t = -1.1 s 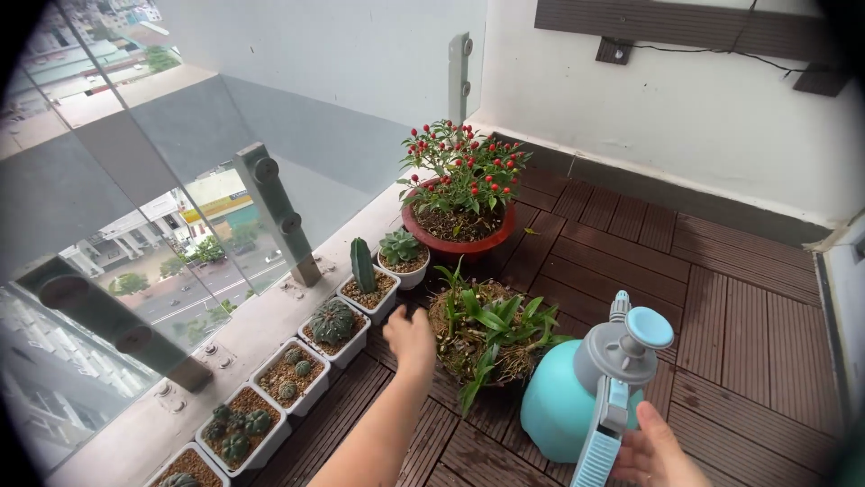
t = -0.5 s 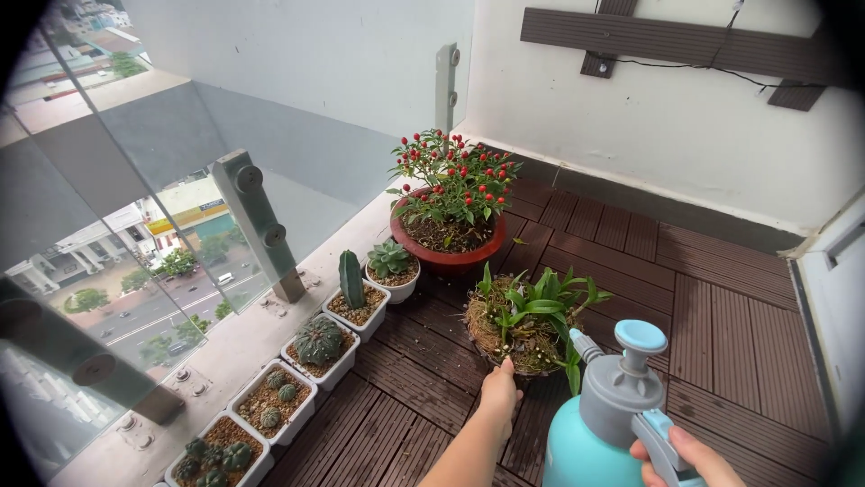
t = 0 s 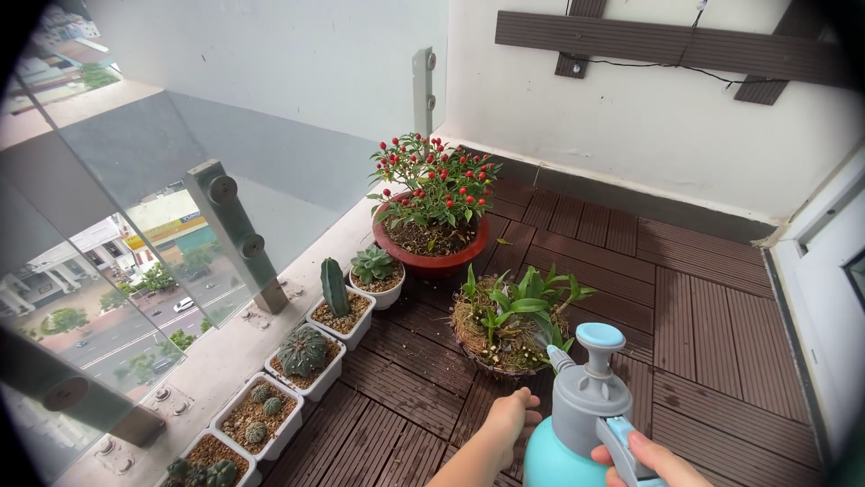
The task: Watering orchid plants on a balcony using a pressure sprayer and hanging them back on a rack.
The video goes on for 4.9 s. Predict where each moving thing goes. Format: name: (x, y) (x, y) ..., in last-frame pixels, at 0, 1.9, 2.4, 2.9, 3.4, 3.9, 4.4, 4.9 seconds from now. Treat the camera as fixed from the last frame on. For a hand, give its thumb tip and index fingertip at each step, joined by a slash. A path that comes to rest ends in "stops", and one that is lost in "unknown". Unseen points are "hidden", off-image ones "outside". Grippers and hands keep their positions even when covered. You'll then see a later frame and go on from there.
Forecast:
turquoise pressure sprayer: (585, 436) hidden hidden (629, 420) (646, 422) (699, 427) (759, 454) (781, 441)
orchid in dark slatted basket: (508, 329) (531, 317) (555, 330) stops
left hand: (522, 391)/(537, 406) (513, 353)/(485, 336) (529, 353)/(496, 342) unknown

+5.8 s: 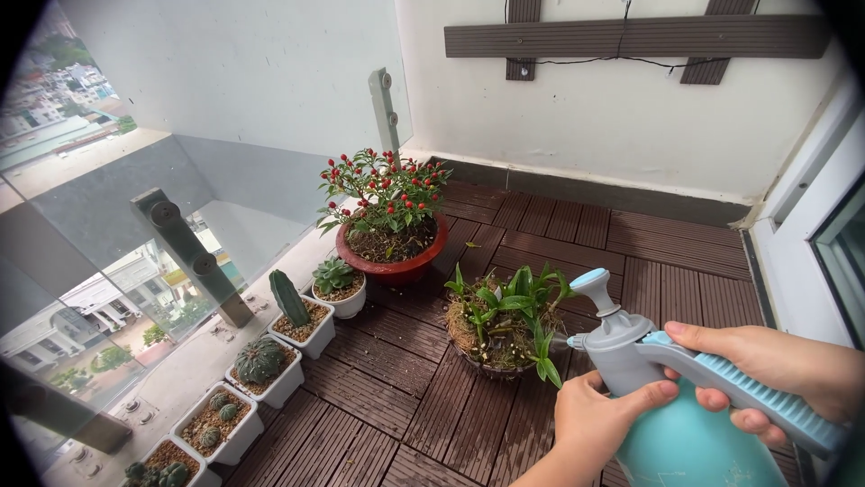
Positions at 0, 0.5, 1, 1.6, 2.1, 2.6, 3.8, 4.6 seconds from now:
turquoise pressure sprayer: (651, 398) (662, 392) (657, 379) (638, 380) (645, 386) (650, 376) (617, 412) (598, 398)
orchid in dark slatted basket: (501, 327) (501, 327) (501, 327) (501, 327) (501, 327) (495, 328) (487, 323) (485, 321)
left hand: (671, 386)/(643, 391) (682, 380)/(647, 381) (518, 346)/(524, 342) (520, 377)/(518, 331) (501, 396)/(486, 391) (476, 369)/(481, 363) (510, 364)/(513, 371) (491, 358)/(451, 365)
right hand: (663, 317)/(673, 382) (678, 316)/(689, 381) (679, 305)/(662, 352) (661, 315)/(648, 358) (666, 317)/(654, 364) (681, 313)/(662, 358) (638, 342)/(631, 394) (625, 341)/(616, 392)

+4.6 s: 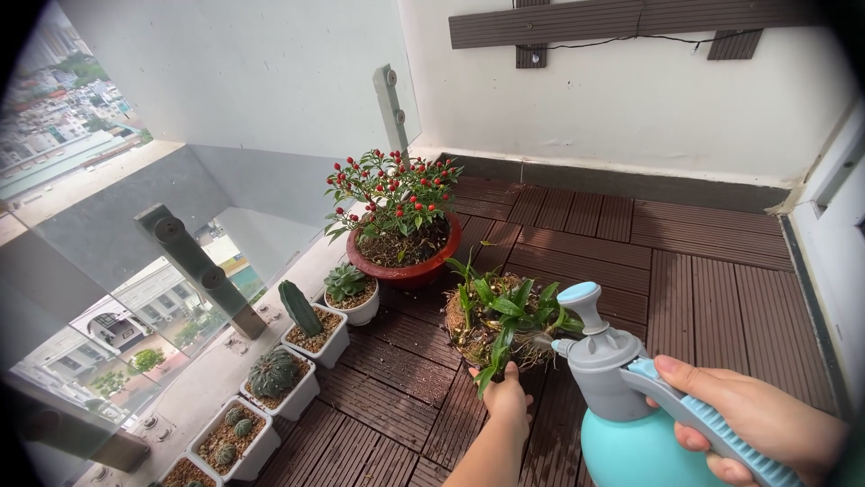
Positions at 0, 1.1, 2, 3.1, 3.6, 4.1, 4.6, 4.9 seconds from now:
turquoise pressure sprayer: (629, 417) (650, 396) (647, 432) (652, 451) (654, 432) (627, 421) (662, 419) (662, 438)
left hand: (509, 365)/(468, 372) (494, 358)/(475, 376) (473, 354)/(460, 356) (486, 335)/(492, 339) (516, 362)/(500, 350) (513, 366)/(504, 360) (510, 368)/(483, 347) (535, 383)/(525, 389)
right hand: (657, 354)/(649, 410) (692, 339)/(684, 389) (701, 387)/(692, 431) (700, 395)/(683, 445) (703, 388)/(693, 432) (678, 388)/(685, 433) (711, 379)/(691, 421) (709, 390)/(690, 432)

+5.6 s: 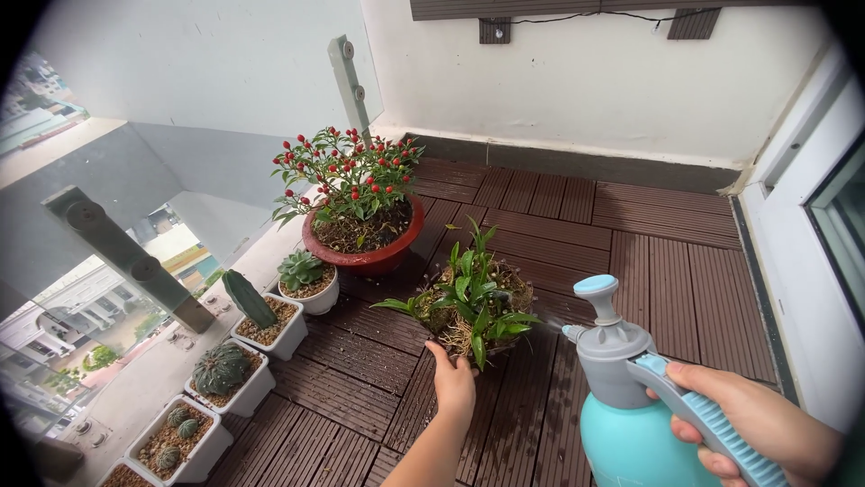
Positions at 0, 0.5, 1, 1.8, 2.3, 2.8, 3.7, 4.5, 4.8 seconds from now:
turquoise pressure sprayer: (629, 405) (617, 403) (610, 397) (611, 405) (615, 423) (598, 409) (611, 417) (621, 417) (626, 393)
left hand: (462, 360)/(427, 346) (497, 345)/(466, 365) (461, 353)/(451, 354) (518, 367)/(536, 372) (528, 291)/(541, 316) (515, 285)/(526, 309) (505, 343)/(494, 314) (493, 375)/(463, 378) (469, 365)/(441, 358)
right hand: (674, 362)/(645, 399) (659, 359)/(642, 398) (654, 360)/(649, 395) (655, 363)/(654, 400) (671, 379)/(654, 417) (657, 366)/(642, 409) (667, 375)/(642, 417) (672, 371)/(645, 416) (671, 355)/(640, 384)

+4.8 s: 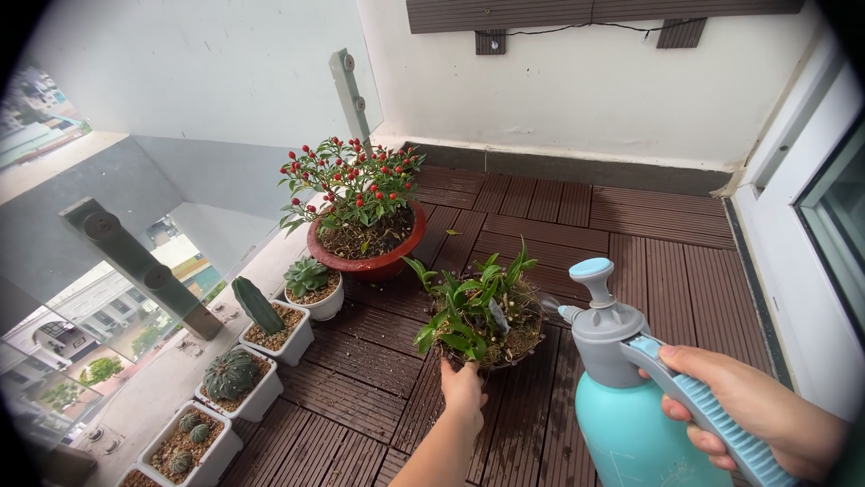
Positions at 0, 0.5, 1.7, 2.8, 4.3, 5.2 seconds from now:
turquoise pressure sprayer: (623, 387) (613, 424) (585, 323) (570, 325) stops
orchid in dark slatted basket: (485, 319) (485, 319) (471, 309) (466, 351) (473, 373) (460, 382)
left hand: (470, 366)/(443, 360) (469, 357)/(464, 361) (416, 361)/(417, 362) (451, 410)/(438, 402) (452, 462)/(445, 429) (397, 406)/(394, 401)
right hand: (664, 348)/(635, 376) (655, 370)/(634, 416) (652, 309)/(629, 325) (479, 428)/(493, 395) (475, 434)/(504, 407) (481, 413)/(527, 387)

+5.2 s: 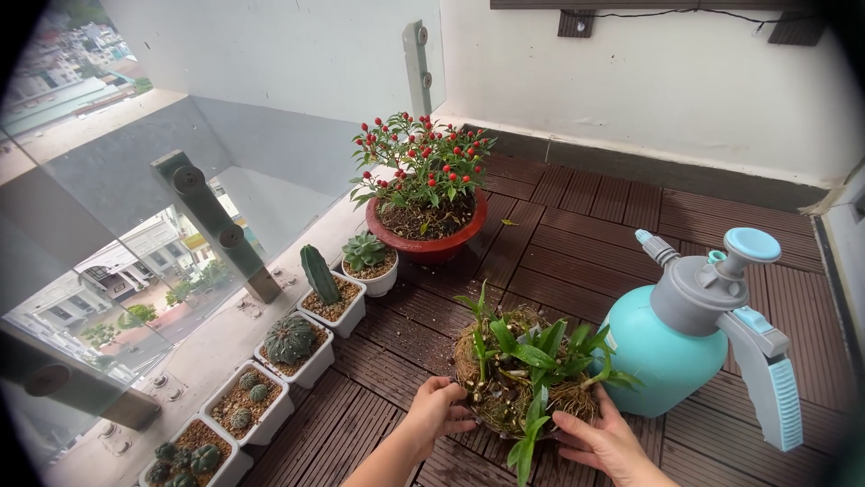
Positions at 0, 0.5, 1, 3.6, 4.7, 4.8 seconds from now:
orchid in dark slatted basket: (523, 373) (521, 383) (490, 297) hidden hidden hidden
left hand: (463, 389)/(456, 384) (458, 398)/(443, 383) (398, 326)/(404, 323) unknown
right hand: (559, 409)/(602, 388) (560, 425)/(581, 389) (566, 299)/(582, 283) unknown

